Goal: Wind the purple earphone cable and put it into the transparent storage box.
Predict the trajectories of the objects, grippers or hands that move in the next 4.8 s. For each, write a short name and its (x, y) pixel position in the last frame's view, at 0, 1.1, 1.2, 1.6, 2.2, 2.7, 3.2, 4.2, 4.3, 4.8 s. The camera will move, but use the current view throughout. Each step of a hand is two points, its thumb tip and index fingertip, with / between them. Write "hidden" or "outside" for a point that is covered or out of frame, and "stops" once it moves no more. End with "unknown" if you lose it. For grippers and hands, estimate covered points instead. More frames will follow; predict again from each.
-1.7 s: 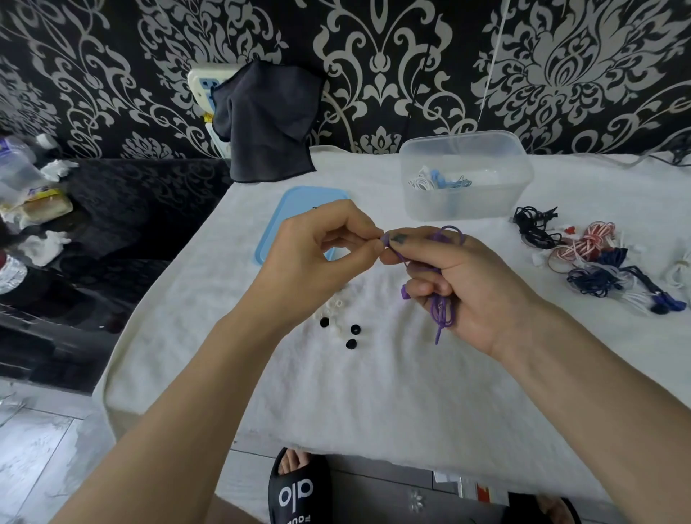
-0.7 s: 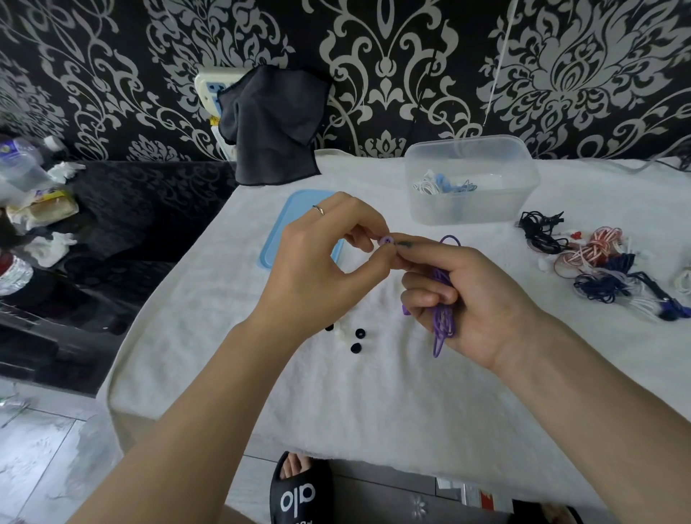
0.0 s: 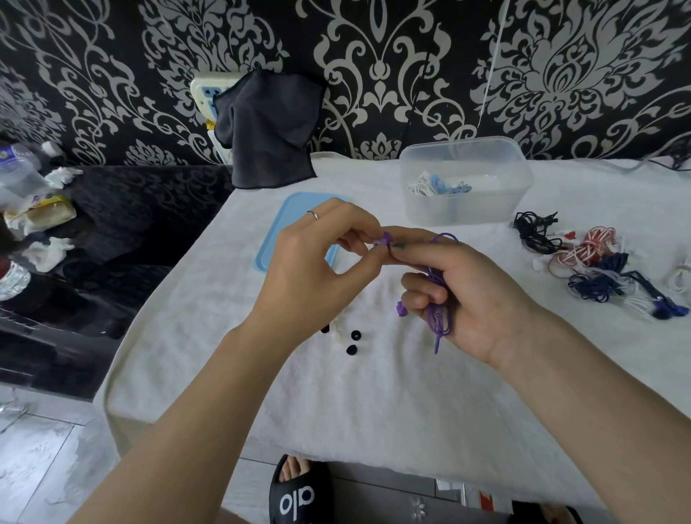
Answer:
purple earphones: (437, 305) (430, 303) (431, 308) (433, 308) (458, 292) (437, 290) (413, 283) (409, 301) (411, 302) (416, 299)
left hand: (374, 249)/(376, 239) (377, 238)/(375, 237) (377, 242)/(375, 238) (385, 253)/(369, 235) (407, 316)/(419, 315) (369, 267)/(376, 275) (370, 268)/(353, 262) (332, 344)/(344, 334) (331, 344)/(343, 334) (349, 308)/(350, 313)
right hand: (390, 253)/(378, 240) (399, 233)/(398, 247) (400, 234)/(388, 246) (390, 247)/(379, 243) (415, 233)/(414, 230) (411, 265)/(385, 252) (371, 277)/(364, 274) (364, 292)/(372, 298) (363, 290)/(370, 295) (377, 289)/(365, 287)

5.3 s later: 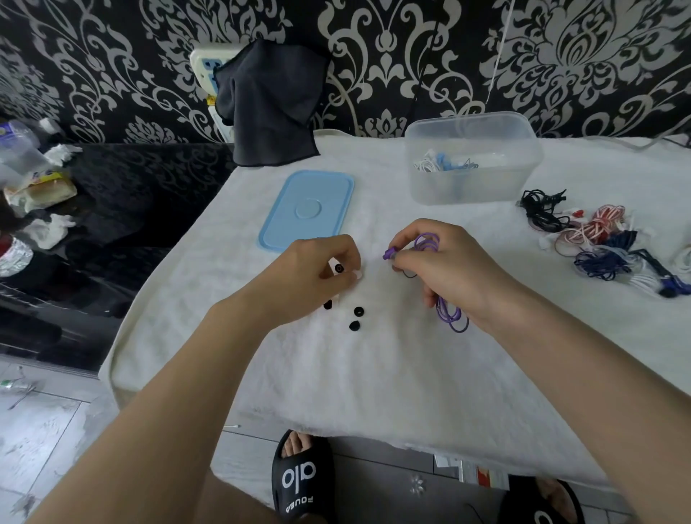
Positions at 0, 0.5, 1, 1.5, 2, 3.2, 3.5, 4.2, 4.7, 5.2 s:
purple earphones: (434, 267) (435, 264) (434, 267) (438, 264) (440, 259) (451, 273) (448, 276) (441, 277) (446, 276) (441, 276)
translucent white ear tip: (358, 273) (355, 272) (357, 268) (372, 254) (377, 242) (388, 224) (387, 224) (382, 217) (390, 216) (390, 211)
left hand: (355, 274)/(353, 275) (347, 268)/(342, 273) (347, 263)/(344, 266) (366, 262)/(368, 253) (379, 251)/(372, 242) (385, 224)/(382, 221) (382, 228)/(382, 226) (376, 221)/(375, 220) (381, 221)/(381, 216) (384, 219)/(382, 215)
right hand: (396, 256)/(392, 253) (394, 253)/(390, 251) (391, 258)/(388, 256) (388, 247)/(385, 244) (390, 234)/(388, 234) (402, 228)/(391, 229) (400, 228)/(388, 233) (393, 224)/(383, 224) (398, 218)/(391, 218) (398, 216)/(393, 217)

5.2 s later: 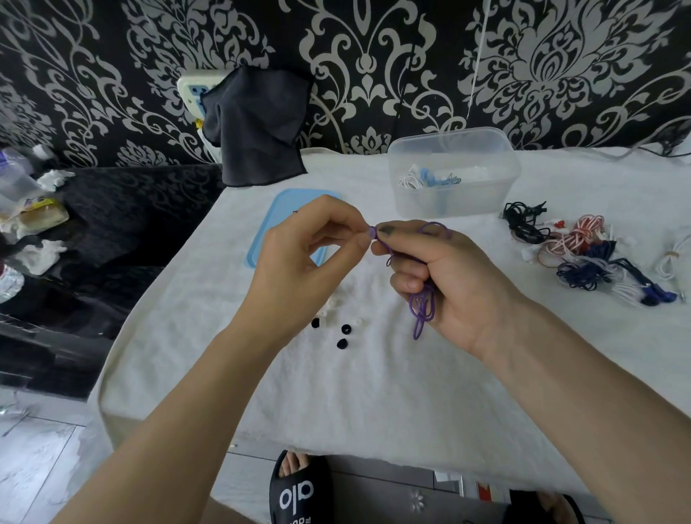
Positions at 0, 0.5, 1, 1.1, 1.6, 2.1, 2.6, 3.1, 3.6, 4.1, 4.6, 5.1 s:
purple earphones: (421, 294) (419, 292) (432, 295) (435, 298) (436, 300) (437, 300) (435, 294) (467, 275) (425, 298) (433, 293) (431, 293) (438, 292)
translucent white ear tip: (369, 232) (365, 234) (374, 236) (376, 236) (374, 240) (374, 240) (373, 240) (405, 204) (377, 251) hidden hidden hidden
left hand: (363, 240)/(361, 236) (359, 238)/(359, 238) (362, 237)/(367, 237) (360, 234)/(369, 236) (362, 241)/(361, 242) (358, 241)/(364, 242) (366, 244)/(368, 242) (357, 250)/(357, 250) (356, 253)/(368, 246) (374, 249)/(383, 247) (375, 241)/(376, 247) (373, 244)/(375, 247)
right hand: (377, 236)/(372, 238) (378, 237)/(375, 241) (382, 240)/(373, 240) (383, 241)/(377, 241) (383, 243)/(374, 244) (384, 246)/(380, 249) (383, 242)/(377, 243) (410, 206)/(397, 210) (384, 252)/(378, 254) (389, 249)/(386, 250) (387, 245)/(387, 249) (394, 244)/(398, 248)

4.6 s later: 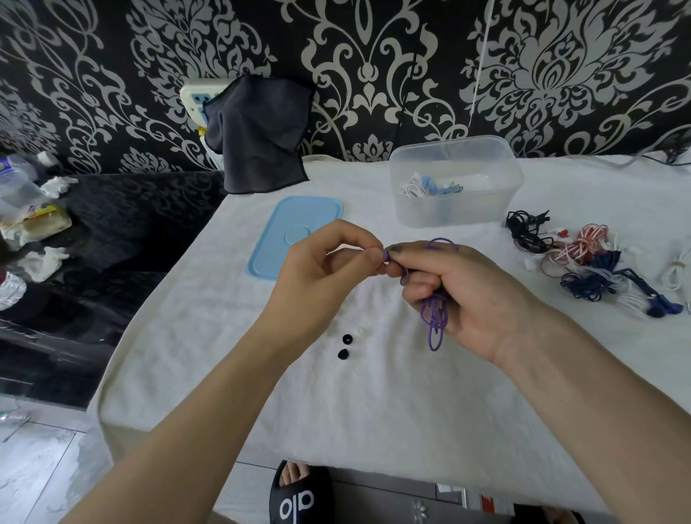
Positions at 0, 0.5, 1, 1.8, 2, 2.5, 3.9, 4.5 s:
purple earphones: (433, 305) (440, 305) (446, 309) (439, 309) (434, 299) (473, 228) (444, 183) (436, 183)
translucent white ear tip: hidden hidden hidden (378, 249) (393, 231) (428, 187) hidden hidden
left hand: (376, 252)/(377, 258) (374, 255)/(377, 258) (380, 259)/(383, 256) (372, 253)/(372, 248) (376, 240)/(380, 237) (399, 180)/(414, 191) (411, 173)/(420, 174) (418, 176)/(419, 169)
right hand: (388, 256)/(388, 260) (396, 256)/(399, 260) (394, 254)/(387, 253) (383, 249)/(366, 249) (391, 246)/(387, 249) (437, 186)/(424, 191) (456, 152)/(443, 155) (517, 116)/(510, 106)

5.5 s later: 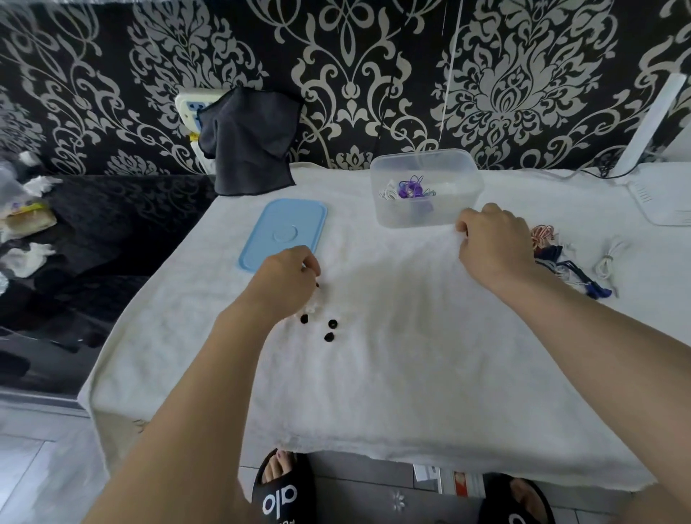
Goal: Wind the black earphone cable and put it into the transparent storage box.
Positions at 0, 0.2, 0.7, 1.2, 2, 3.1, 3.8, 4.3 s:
black earphones: (442, 226) (431, 226) (385, 300) (382, 284) (383, 273) (387, 269) stops
black ear tip: (333, 323) (333, 323) (339, 308) (347, 291) (357, 267) (360, 255) (357, 252) (356, 249)
left hand: (295, 271)/(317, 274) (311, 286)/(327, 292) (330, 326)/(335, 324) (345, 299)/(349, 292) (348, 274)/(361, 264) (353, 266)/(355, 255) (347, 262)/(348, 254) (347, 260)/(347, 252)
right hand: (476, 236)/(466, 226) (428, 235)/(437, 223) (371, 291)/(364, 283) (371, 292)/(373, 270) (368, 267)/(365, 256) (373, 253)/(371, 249) (370, 253)/(365, 250) (370, 250)/(369, 246)

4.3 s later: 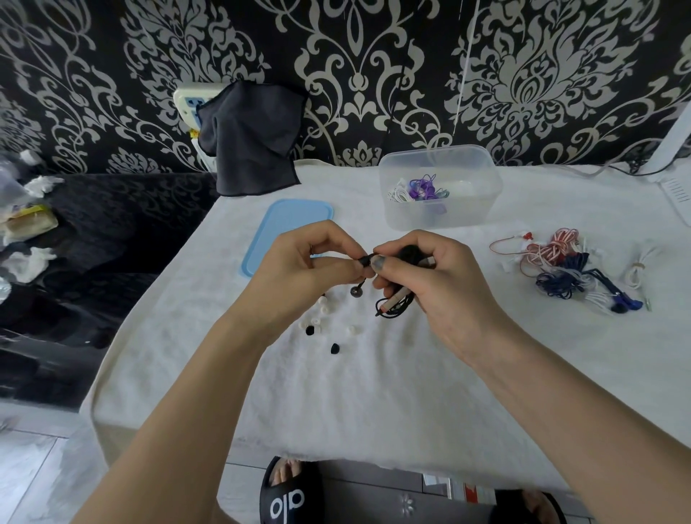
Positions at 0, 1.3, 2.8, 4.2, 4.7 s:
black earphones: (398, 283) (396, 288) (396, 307) (409, 291) (411, 306)
black ear tip: (364, 260) (371, 253) (366, 271) (387, 259) hidden
left hand: (355, 273)/(354, 264) (362, 259)/(359, 261) (366, 268)/(349, 280) (355, 268)/(352, 291) (364, 275)/(364, 293)
right hand: (379, 262)/(378, 258) (381, 255)/(374, 256) (375, 268)/(358, 269) (393, 261)/(382, 253) (377, 274)/(363, 267)

